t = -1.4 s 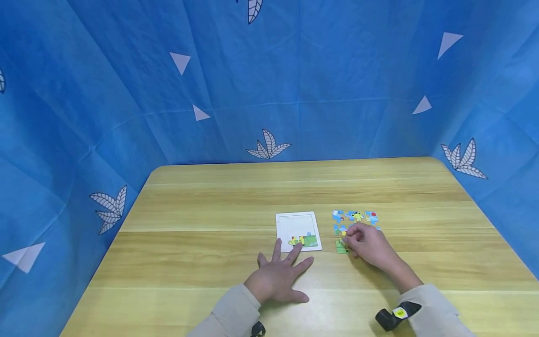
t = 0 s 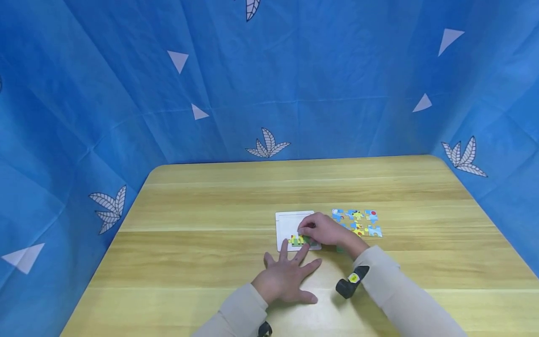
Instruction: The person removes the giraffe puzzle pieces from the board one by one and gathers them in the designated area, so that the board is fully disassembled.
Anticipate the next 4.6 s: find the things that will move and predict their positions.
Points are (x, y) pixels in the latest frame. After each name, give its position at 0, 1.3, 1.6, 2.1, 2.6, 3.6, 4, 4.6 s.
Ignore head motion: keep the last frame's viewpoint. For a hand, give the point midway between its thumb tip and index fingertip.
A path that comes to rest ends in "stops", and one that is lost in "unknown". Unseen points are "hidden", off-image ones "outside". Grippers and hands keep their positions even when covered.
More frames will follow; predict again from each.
yellow and green giraffe-legs puzzle piece: (296, 241) (296, 240) (299, 235) (328, 226) (352, 237) (360, 246) stops
right hand: (301, 232) (302, 236) (304, 233) (331, 221) (353, 231) (363, 241) (364, 240) (350, 232)

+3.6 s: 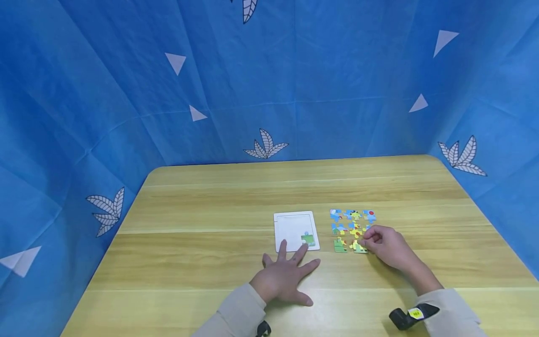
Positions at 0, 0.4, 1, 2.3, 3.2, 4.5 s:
green corner puzzle piece with blue tab: (308, 240) (308, 240) (308, 240) (309, 238) (314, 230) (378, 242)
right hand: (361, 241) (362, 240) (348, 232) (310, 233) (318, 223) (375, 231)

